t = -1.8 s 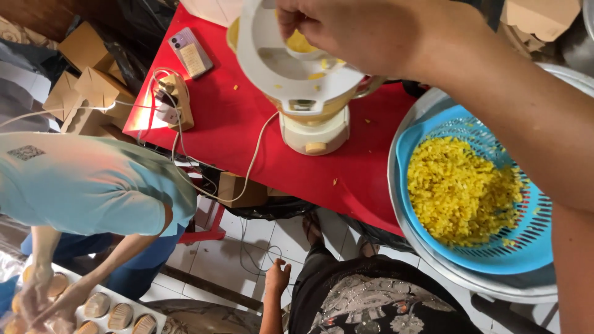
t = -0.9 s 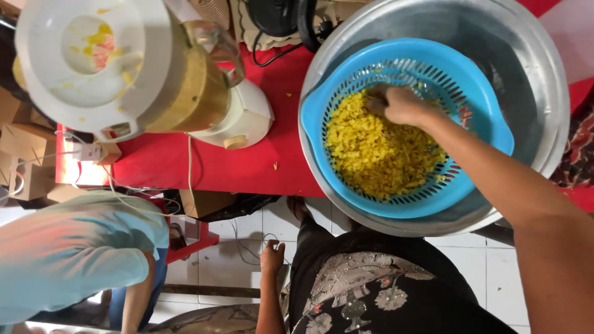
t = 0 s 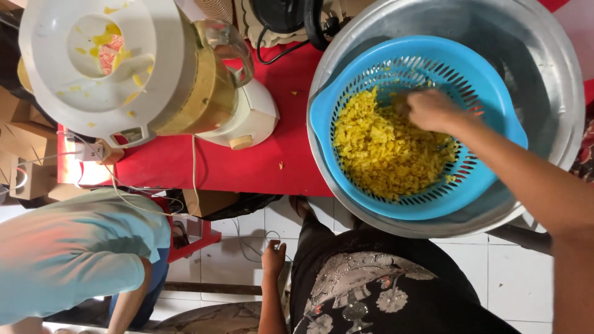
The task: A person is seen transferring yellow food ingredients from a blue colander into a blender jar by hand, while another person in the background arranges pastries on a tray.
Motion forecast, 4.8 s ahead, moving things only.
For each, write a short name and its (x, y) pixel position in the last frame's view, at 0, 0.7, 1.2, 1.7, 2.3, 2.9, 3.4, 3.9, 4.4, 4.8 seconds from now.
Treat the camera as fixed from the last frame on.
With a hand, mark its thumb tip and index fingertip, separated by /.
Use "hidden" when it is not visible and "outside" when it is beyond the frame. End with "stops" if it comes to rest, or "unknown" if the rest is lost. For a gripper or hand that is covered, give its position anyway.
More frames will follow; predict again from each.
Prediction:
handful of chopped yellow food: hidden hidden hidden hidden (418, 115) (186, 19) (73, 42) (83, 65) hidden hidden
left hand: (283, 243)/(280, 243) (281, 246)/(277, 245) (280, 241)/(277, 242) (279, 246)/(276, 245) (279, 238)/(274, 237) (269, 247)/(266, 248) (266, 251)/(263, 253) (263, 244)/(261, 245) stops
right hand: (405, 109)/(419, 114) (428, 163)/(427, 161) (417, 137)/(413, 123) (423, 163)/(404, 140) (408, 129)/(404, 124) (208, 55)/(162, 27) (84, 65)/(60, 46) (84, 62)/(91, 61) (80, 24)/(78, 47) (87, 60)/(68, 56)

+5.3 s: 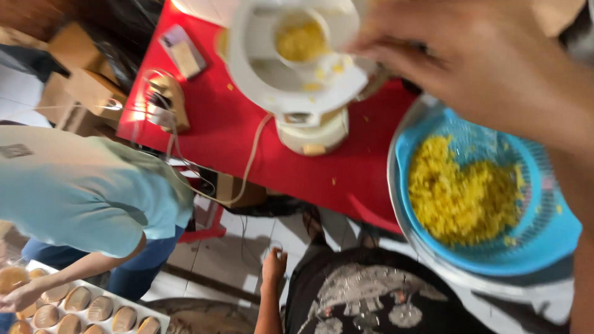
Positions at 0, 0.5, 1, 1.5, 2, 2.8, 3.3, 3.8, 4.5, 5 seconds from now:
flat yellow food chunk: hidden hidden (454, 176) (481, 139) (291, 43) hidden hidden hidden hidden hidden
handful of chopped yellow food: hidden hidden hidden hidden hidden hidden hidden hidden (471, 179) (415, 49)
left hand: (286, 253)/(282, 251) (293, 253)/(288, 252) (296, 255)/(291, 254) (295, 255)/(290, 254) (289, 260)/(285, 260) (288, 261)/(284, 260) (300, 252)/(295, 250) (297, 263)/(292, 261) (293, 258)/(287, 257) (286, 256)/(281, 256)
right hand: (370, 52)/(356, 53) (453, 151)/(445, 150) (462, 187)/(458, 177) (493, 150)/(482, 132) (307, 32)/(297, 33) (451, 118)/(442, 114) (439, 176)/(436, 172) (472, 214)/(456, 196) (471, 180)/(465, 184) (407, 73)/(380, 53)

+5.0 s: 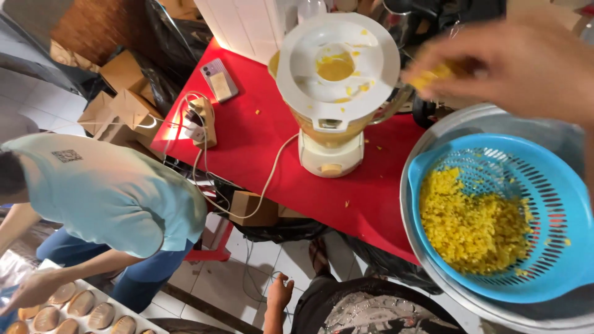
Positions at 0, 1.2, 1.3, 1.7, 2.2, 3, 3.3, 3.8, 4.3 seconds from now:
left hand: (292, 280)/(287, 280) (306, 261)/(303, 257) (309, 257)/(308, 253) (341, 228)/(339, 225) (376, 166)/(381, 154) (377, 135)/(382, 130) (377, 140)/(382, 133) (385, 164)/(384, 170) (444, 207)/(449, 200)
right hand: (426, 94)/(404, 79) (334, 56)/(359, 61) (352, 70)/(353, 77) (341, 67)/(326, 69) (538, 176)/(534, 173) (537, 218)/(532, 211) (532, 220)/(526, 213) (519, 221)/(509, 215) (503, 219)/(488, 210)

